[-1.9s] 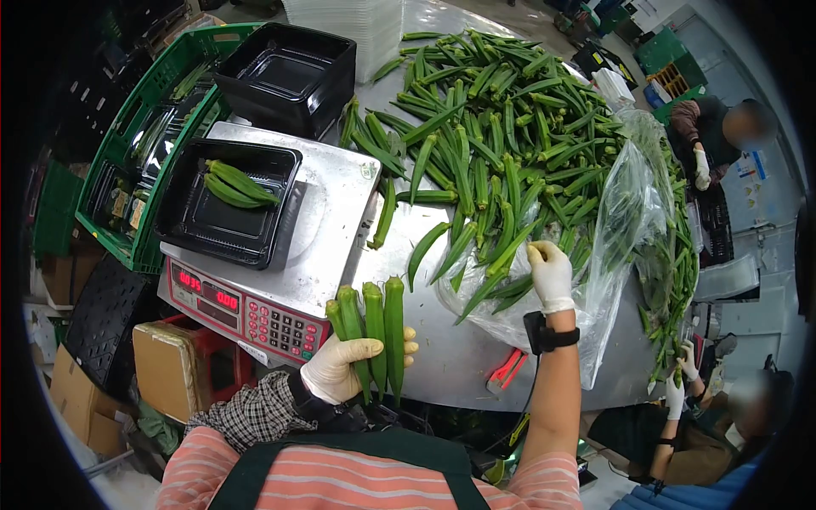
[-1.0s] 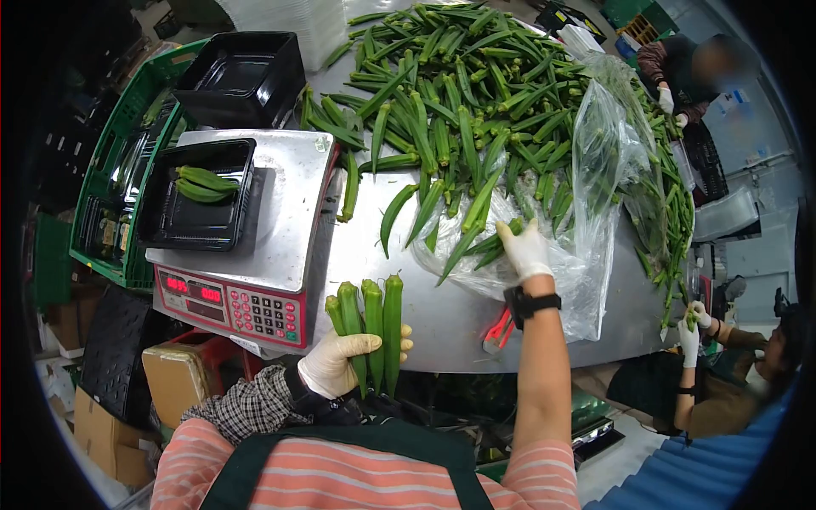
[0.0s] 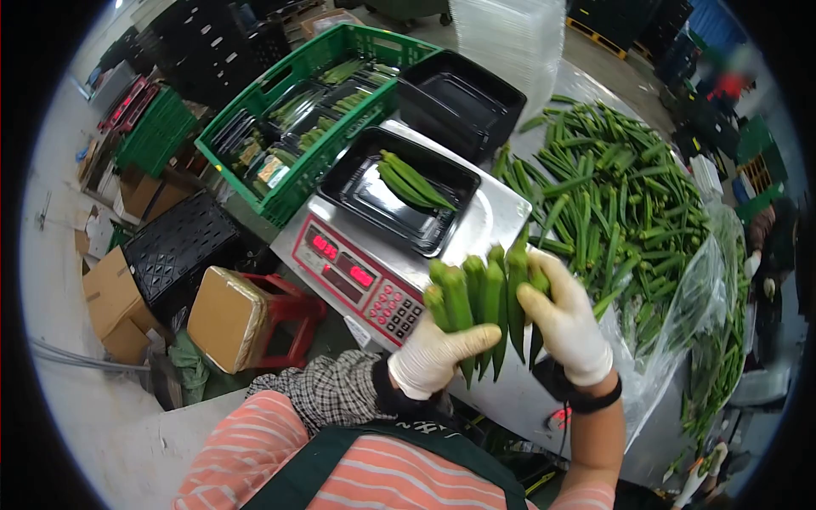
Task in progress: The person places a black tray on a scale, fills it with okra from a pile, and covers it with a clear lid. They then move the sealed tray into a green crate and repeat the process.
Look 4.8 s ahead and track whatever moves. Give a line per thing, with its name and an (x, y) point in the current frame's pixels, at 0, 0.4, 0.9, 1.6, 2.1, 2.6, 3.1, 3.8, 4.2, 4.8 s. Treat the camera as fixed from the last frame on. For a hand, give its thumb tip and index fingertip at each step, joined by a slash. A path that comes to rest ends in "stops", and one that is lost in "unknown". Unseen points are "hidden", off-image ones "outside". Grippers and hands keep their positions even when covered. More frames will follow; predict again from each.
bunch of four okra pods: (469, 310) (383, 201) stops
pair of okra pods: (524, 293) (411, 174) (413, 171) (413, 171) (413, 171) (413, 171) hidden hidden hidden hidden
okra pod: hidden hidden hidden hidden (603, 241) (581, 249) (522, 191) (385, 213) hidden hidden
left hand: (496, 330)/(501, 287) (360, 201)/(379, 197) (273, 171)/(287, 150) (365, 294)/(383, 275) (398, 328)/(413, 318) (430, 315)/(452, 299) (357, 199)/(374, 175) (286, 153)/(294, 123) (345, 204)/(369, 145) (281, 190)/(291, 156)
right hand: (520, 289)/(516, 259) (376, 130)/(389, 127) (594, 297)/(589, 293) (552, 297)/(555, 301) (588, 254)/(598, 249) (587, 256)/(570, 245) (485, 209)/(492, 191) (450, 240)/(458, 218) (419, 229)/(427, 220) (514, 4)/(516, 5)

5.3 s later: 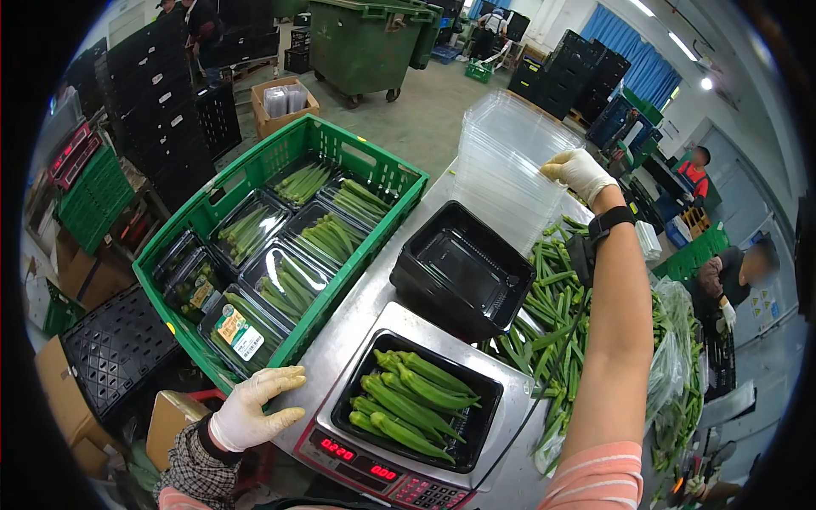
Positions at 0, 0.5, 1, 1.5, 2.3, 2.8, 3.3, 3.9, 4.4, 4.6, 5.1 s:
clear plastic lid: hidden hidden hidden hidden hidden (531, 131) (530, 131) (535, 105) (513, 327) (448, 385) (415, 405)
left hand: (302, 417)/(301, 383) (311, 426)/(309, 395) (307, 439)/(304, 408) (309, 441)/(306, 411) (279, 368)/(279, 327) (484, 211)/(497, 183) (494, 217)/(501, 193) (499, 208)/(506, 188) (465, 291)/(464, 262) (383, 376)/(380, 340) (355, 419)/(339, 382)
right hand: (544, 170)/(544, 174) (543, 173)/(545, 174) (544, 162)/(548, 163) (535, 162)/(548, 163) (536, 156)/(543, 159) (532, 162)/(534, 166) (533, 164)/(535, 171) (552, 137)/(552, 138) (600, 277)/(588, 280) (539, 360)/(533, 344) (490, 388)/(497, 379)

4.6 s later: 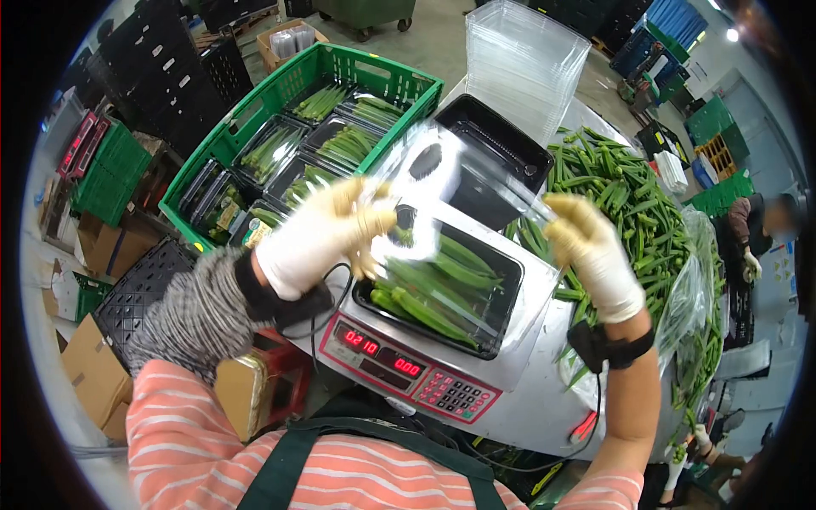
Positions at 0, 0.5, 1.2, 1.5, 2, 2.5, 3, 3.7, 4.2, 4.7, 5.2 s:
black plastic tray: (437, 282) (437, 282) (440, 279) (434, 276) (436, 282) (437, 279) (434, 276) (256, 235) stops
clear plastic lid: (462, 236) (435, 279) (439, 276) (433, 274) (436, 280) (437, 276) (434, 273) (256, 234) stops
left hand: (395, 216)/(394, 195) (374, 292)/(359, 257) (371, 280)/(369, 246) (395, 204)/(386, 225) (368, 219)/(369, 226) (351, 293)/(358, 287) (367, 267)/(373, 255) (227, 208)/(227, 209) (190, 259)/(186, 240) (208, 314)/(209, 300) (261, 333)/(267, 312)
right hand: (553, 217)/(548, 207) (510, 263)/(517, 256) (503, 248)/(496, 251) (502, 249)/(498, 253) (532, 261)/(536, 245) (496, 352)/(491, 342) (503, 307)/(501, 293) (535, 228)/(536, 216) (538, 59)/(539, 47) (513, 74)/(519, 66) (489, 202)/(504, 194)

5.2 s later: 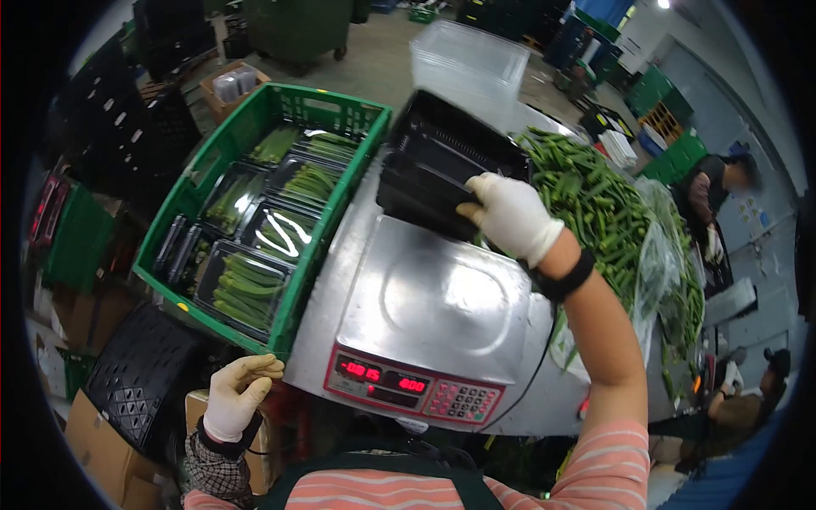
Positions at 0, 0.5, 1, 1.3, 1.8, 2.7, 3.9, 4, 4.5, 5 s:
black plastic tray: (456, 150) (432, 300) stops
bunch of okra pods: hidden hidden (611, 255) (560, 370) (567, 365) (549, 373) (563, 384) (568, 379) (584, 364) (579, 361)
light green okra pod: hidden hidden hidden hidden hidden (597, 322) (586, 322) (606, 301) (598, 343) (607, 364)
left hand: (271, 381)/(271, 359) (471, 456)/(480, 440) (575, 404)/(575, 394) (562, 355)/(565, 353) (585, 362)/(576, 345) (555, 361)/(547, 353) (571, 374)/(565, 366) (576, 368)/(570, 360) (593, 354)/(585, 343) (583, 354)/(580, 343)
right hand: (461, 218)/(473, 207) (554, 330)/(558, 315) (608, 276)/(606, 272) (587, 333)/(585, 322) (609, 321)/(604, 318) (578, 292)/(576, 283) (603, 313)/(600, 308) (613, 315)/(610, 310) (613, 346)/(596, 351) (620, 373)/(612, 374)

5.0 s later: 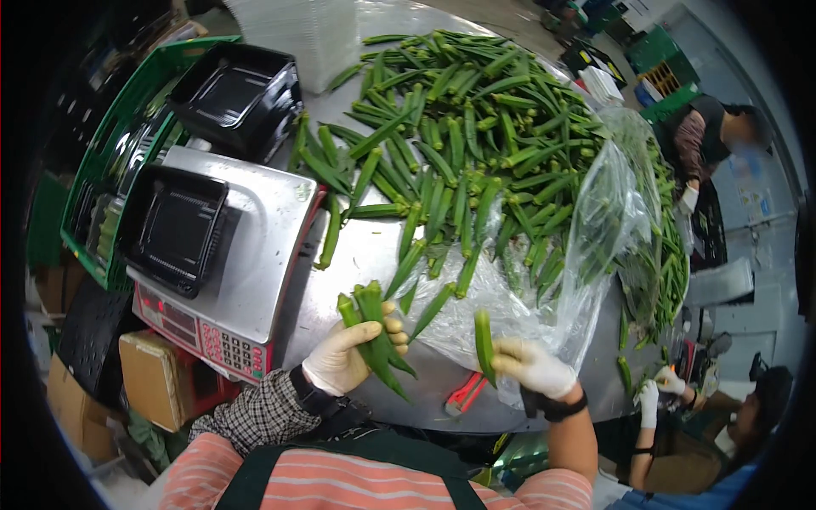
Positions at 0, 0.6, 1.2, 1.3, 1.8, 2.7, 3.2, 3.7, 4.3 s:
bunch of okra pods: (375, 337) (364, 350) (342, 343) (339, 343) (340, 344) (340, 346) (336, 352) (347, 330) (329, 349)
long okra pod: hidden hidden hidden hidden hidden (420, 202) (450, 240) (340, 317) (326, 333)
okra pod: hidden hidden hidden hidden hidden hidden (489, 211) (410, 365) hidden
left hand: (375, 328)/(393, 307) (371, 343)/(385, 325) (349, 336)/(357, 315) (344, 333)/(353, 313) unknown
right hand: (492, 371)/(481, 367) (568, 230)/(599, 194) (511, 94)/(542, 82) (500, 96)/(534, 81) (464, 147)/(479, 128) (423, 236)/(424, 165) (489, 234)/(491, 212) (420, 370)/(409, 346) (412, 190)/(428, 186)

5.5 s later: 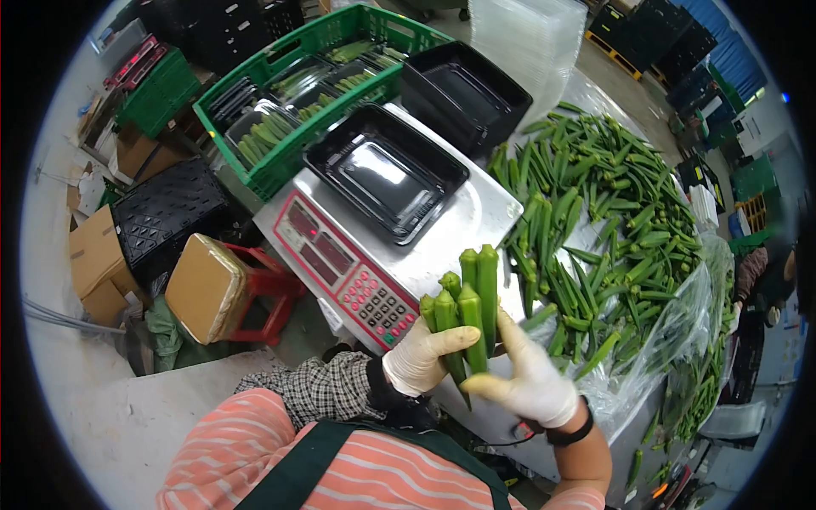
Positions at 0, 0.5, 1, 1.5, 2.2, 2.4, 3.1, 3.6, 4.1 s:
bunch of okra pods: (464, 319) (377, 169) stops
thick okra pod: hidden hidden (559, 211) (563, 217) (409, 135) (444, 124) (411, 153) stops
okra pod: hidden hidden hidden (547, 226) (413, 196) (402, 194) (400, 190) hidden hidden
left hand: (468, 329)/(481, 292) (285, 191)/(325, 177) (333, 280)/(357, 282) (363, 296)/(383, 297) (288, 243)/(310, 243) (268, 230)/(290, 232) unknown
right hand: (474, 370)/(504, 295) (386, 191)/(401, 133) (564, 261)/(571, 255) (555, 254)/(552, 248) (415, 157)/(415, 154) (433, 143)/(437, 140) (400, 215)/(389, 193) (554, 212)/(561, 193) (567, 302)/(575, 295)

